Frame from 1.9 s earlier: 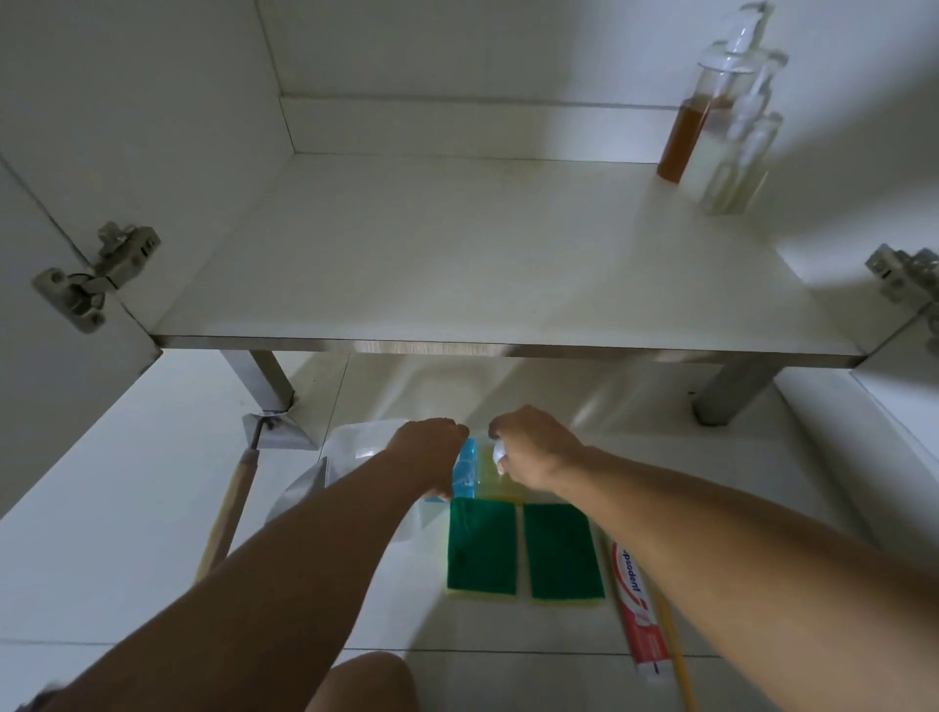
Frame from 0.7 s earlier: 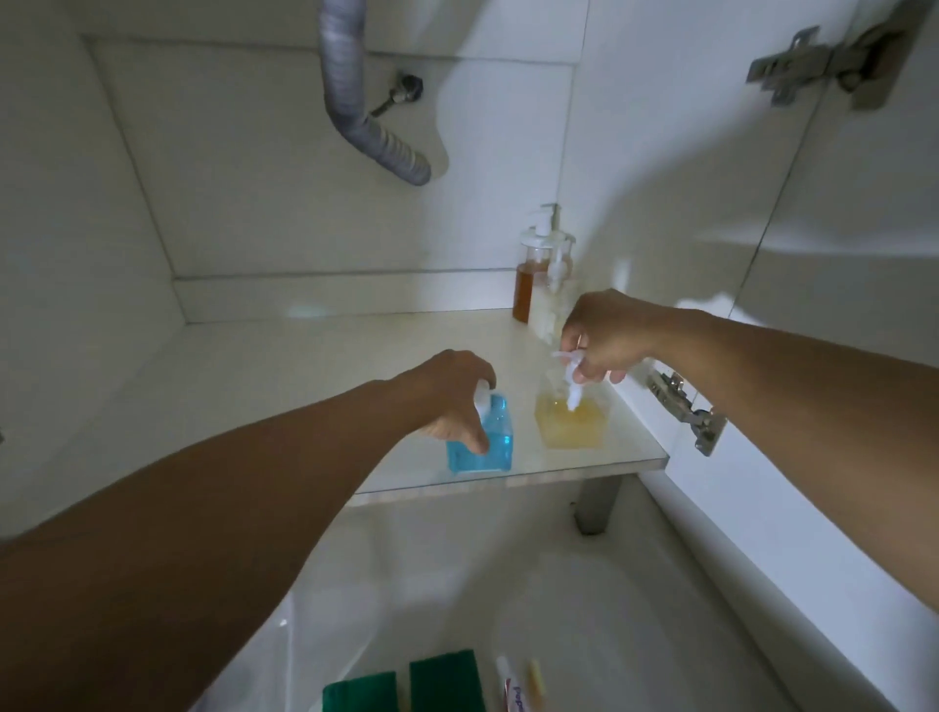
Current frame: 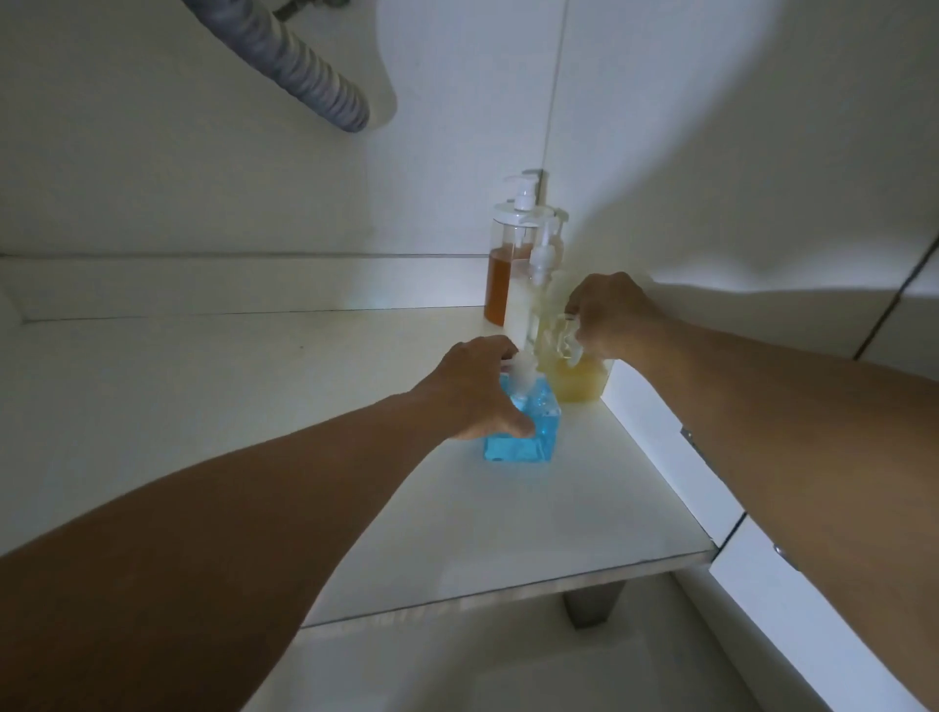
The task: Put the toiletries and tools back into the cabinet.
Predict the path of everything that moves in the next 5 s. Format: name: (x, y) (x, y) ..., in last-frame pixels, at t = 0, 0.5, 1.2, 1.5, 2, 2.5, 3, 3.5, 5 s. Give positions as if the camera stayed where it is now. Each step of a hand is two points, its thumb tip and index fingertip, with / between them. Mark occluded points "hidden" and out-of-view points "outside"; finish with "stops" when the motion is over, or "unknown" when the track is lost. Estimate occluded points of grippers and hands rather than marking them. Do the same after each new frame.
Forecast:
blue soap pump bottle: (525, 421) (541, 395) (588, 386) stops
yellow soap pump bottle: (574, 371) (583, 358) (547, 350) stops
green and yellow sponge: outside outside outside outside outside outside outside outside (389, 370)
green and yellow sponge: outside outside outside outside outside outside outside outside (470, 360)
left hand: (536, 429)/(520, 361) (545, 409)/(506, 390) (591, 408)/(553, 376) (594, 410)/(559, 382) (541, 440)/(519, 404) outside/(379, 686) outside outside (388, 401)/(394, 336)
right hand: (595, 321)/(579, 315) (599, 308)/(594, 303) (598, 323)/(597, 307) (599, 325)/(596, 313) (638, 330)/(623, 323) (619, 593)/(596, 567) outside outside (488, 388)/(464, 332)

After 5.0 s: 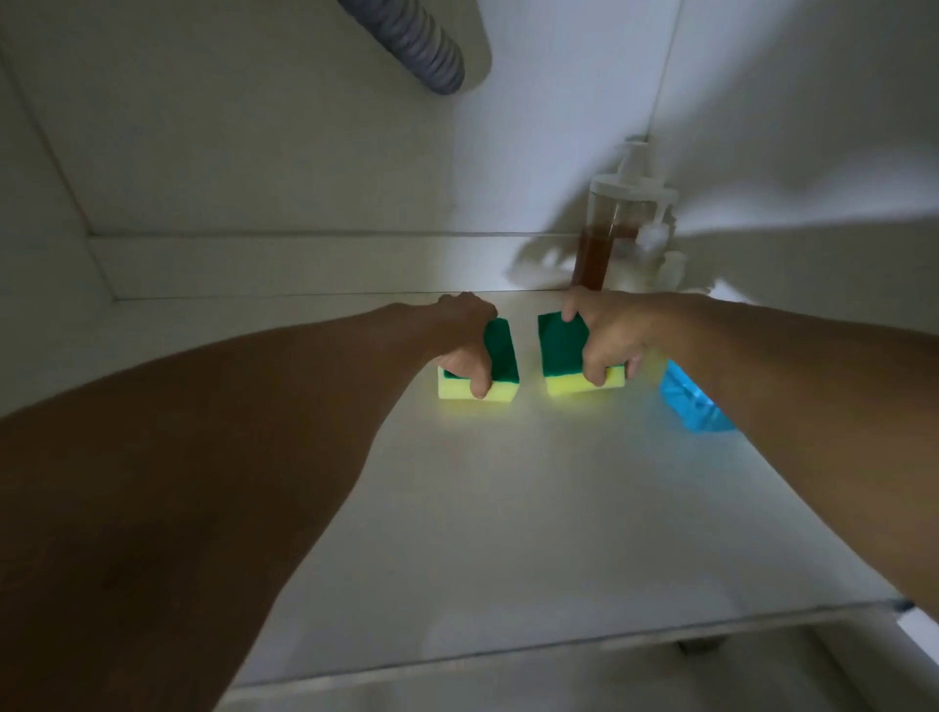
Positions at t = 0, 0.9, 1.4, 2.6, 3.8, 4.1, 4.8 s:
green and yellow sponge: (484, 361) (492, 295) stops
green and yellow sponge: (575, 352) (541, 298) (551, 293) stops
trowel with wooden handle: outside outside outside outside outside hidden (258, 559)
left hand: (487, 396)/(486, 323) (482, 327)/(501, 283) (472, 339)/(492, 271) outside outside unknown
right hand: (597, 385)/(563, 320) (560, 337)/(557, 306) (560, 341)/(547, 286) outside outside unknown

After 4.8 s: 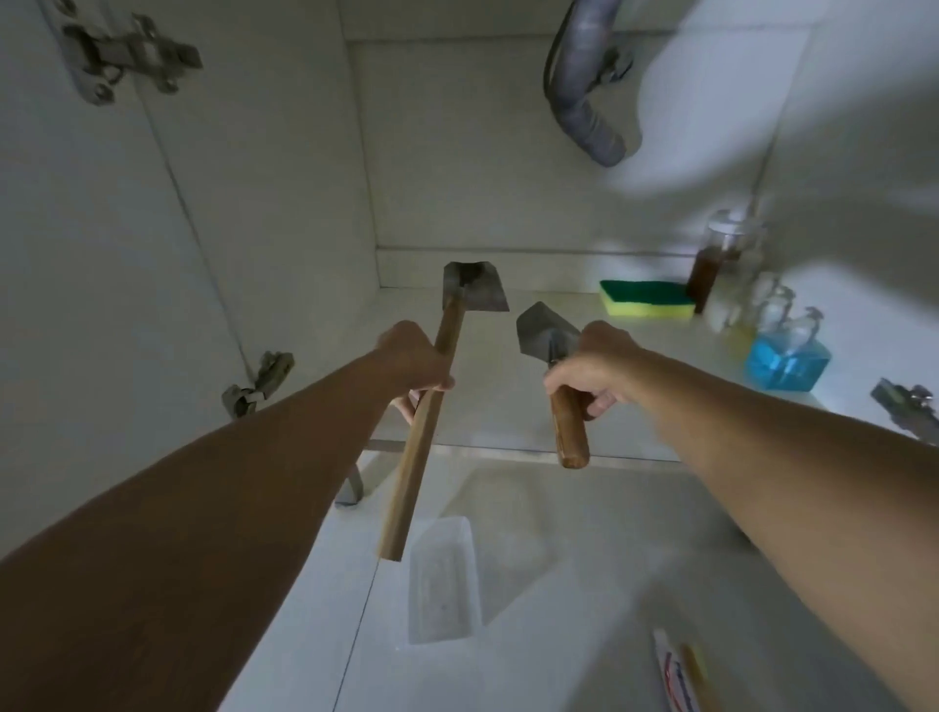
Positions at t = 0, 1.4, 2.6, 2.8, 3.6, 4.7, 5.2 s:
small hoe with long wooden handle: (431, 404) (540, 329) (558, 329) (563, 326) stops
trowel with wooden handle: (559, 379) (593, 325) stops
red and white toothpaste tube: (675, 678) (675, 678) (675, 678) (675, 678) (675, 678) outside outside
yellow toothbrush: (700, 680) (700, 680) (700, 680) (700, 680) (700, 680) outside outside
left hand: (454, 389)/(438, 380) (558, 310)/(542, 310) (572, 299)/(551, 313) (574, 296)/(539, 311) (608, 567)/(581, 551) (680, 688)/(648, 671) (690, 694)/(664, 686)
right hand: (543, 393)/(563, 371) (579, 321)/(602, 318) (600, 307)/(615, 319) (618, 310)/(628, 321) (685, 574)/(692, 566) (730, 709)/outside (726, 706)/(724, 707)

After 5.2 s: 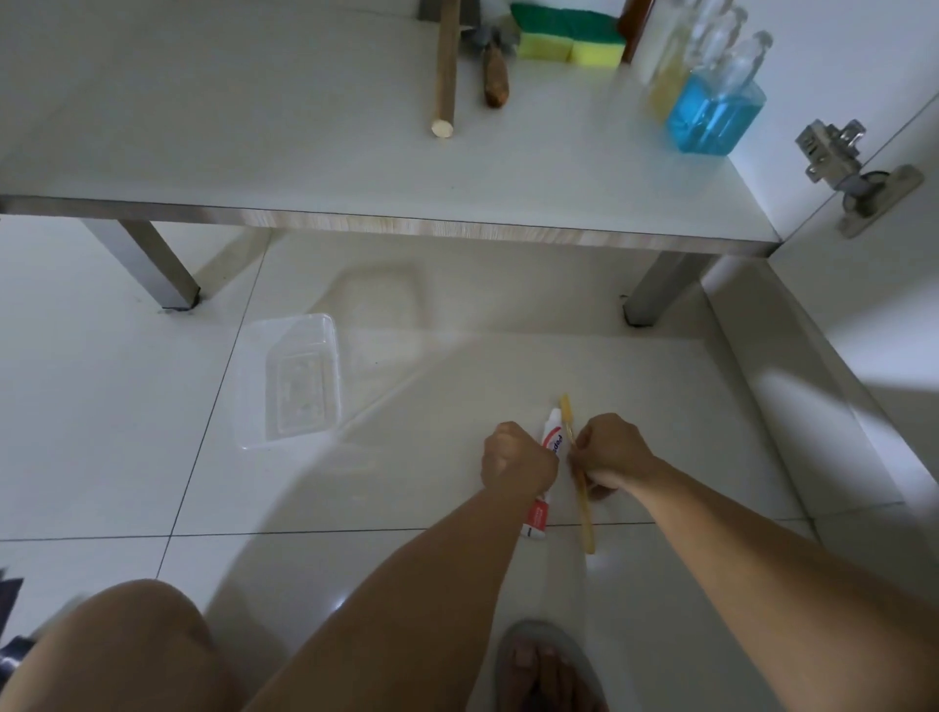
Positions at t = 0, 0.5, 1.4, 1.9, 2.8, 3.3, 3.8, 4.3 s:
red and white toothpaste tube: (544, 473) (399, 414) (273, 394) (255, 356) (273, 391) (272, 382) (218, 214) hidden
yellow toothbrush: (578, 473) (472, 404) (301, 387) (295, 345) (298, 373) (302, 358) (274, 179) hidden
clear plastic container: (292, 379) (292, 379) (292, 379) (292, 379) (292, 389) (300, 384) (254, 210) hidden
left hand: (548, 455)/(527, 452) (403, 392)/(395, 387) (272, 374)/(254, 370) (251, 340)/(243, 337) (232, 388)/(232, 384) (230, 385)/(210, 395) (112, 192)/(85, 202) unknown
right hand: (578, 461)/(577, 462) (463, 395)/(474, 376) (295, 384)/(311, 377) (293, 339)/(313, 341) (345, 388)/(340, 387) (351, 376)/(357, 372) (349, 188)/(375, 164) unknown

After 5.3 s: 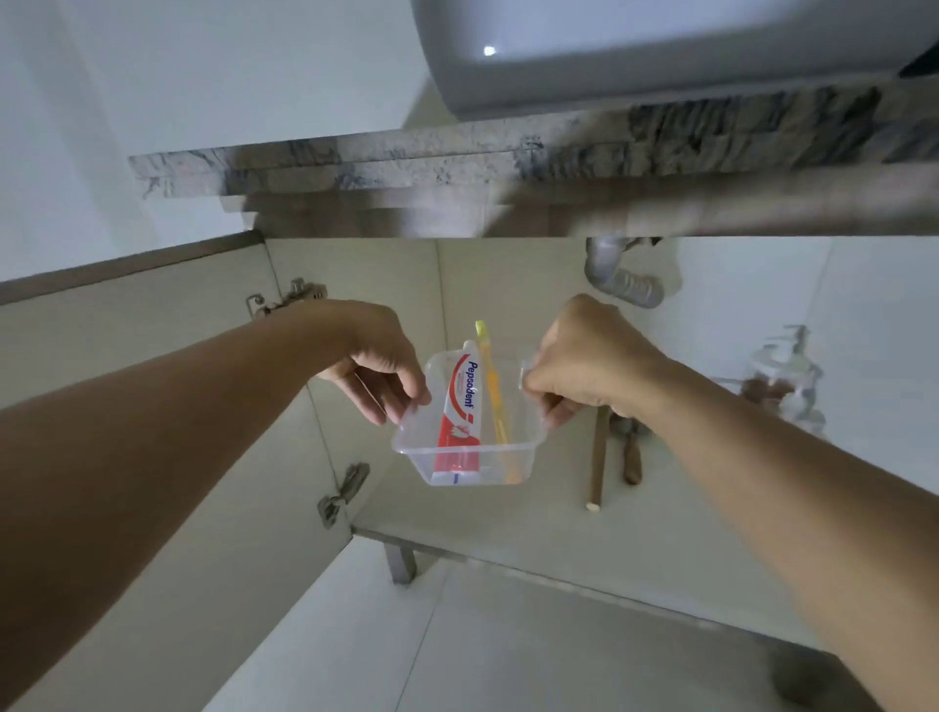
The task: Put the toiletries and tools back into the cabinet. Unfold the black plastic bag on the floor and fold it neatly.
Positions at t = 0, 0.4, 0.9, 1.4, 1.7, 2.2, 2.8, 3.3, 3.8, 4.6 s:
red and white toothpaste tube: (461, 415) (398, 363) (124, 111) outside (298, 54) (345, 106) (351, 113) stops
yellow toothbrush: (496, 401) (431, 327) (188, 72) outside (332, 39) (372, 97) (380, 105) stops
clear plastic container: (472, 418) (413, 352) (148, 85) outside (313, 46) (360, 100) (367, 110) (360, 90) (365, 107) (365, 107)
left hand: (414, 407)/(413, 402) (338, 345)/(327, 350) outside outside (228, 19)/(259, 11) (279, 76)/(304, 83) (286, 94)/(303, 102) (276, 100)/(286, 56) (227, 64)/(234, 82) outside
right hand: (547, 383)/(542, 389) (498, 326)/(493, 316) (285, 52)/(273, 27) outside (350, 9)/(367, 19) (397, 51)/(395, 80) (391, 78)/(387, 96) (381, 81)/(383, 90) (346, 27)/(367, 45) outside

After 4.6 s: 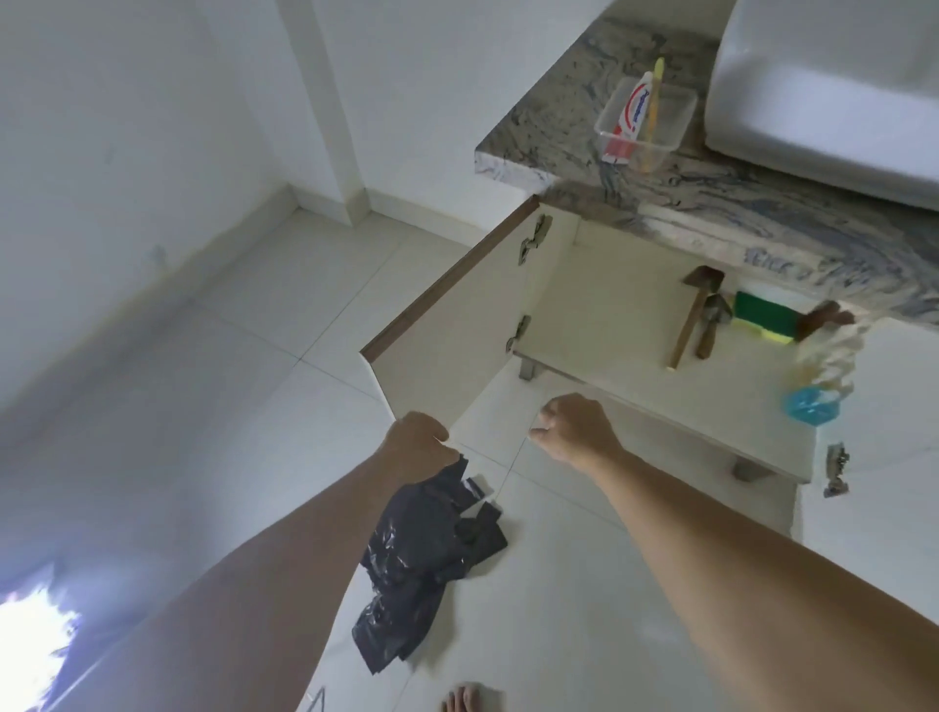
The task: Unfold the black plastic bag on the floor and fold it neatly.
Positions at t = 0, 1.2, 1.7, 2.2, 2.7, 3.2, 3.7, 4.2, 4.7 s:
black plastic bag: (428, 531) (431, 541) (440, 544) (441, 551) (449, 553) (440, 556) (446, 533) (472, 526) (495, 537)
left hand: (455, 449)/(448, 443) (418, 521)/(424, 506) (430, 510)/(451, 493) (432, 497)/(432, 488) (420, 505)/(430, 486) (399, 526)/(401, 516) (404, 518)/(413, 506) (433, 491)/(438, 499) (444, 502)/(426, 487)
right hand: (537, 426)/(552, 436) (450, 535)/(467, 540) (463, 528)/(465, 529) (469, 543)/(476, 535) (484, 525)/(490, 529) (468, 563)/(467, 544) (477, 526)/(471, 526) (512, 504)/(511, 515) (519, 509)/(515, 518)

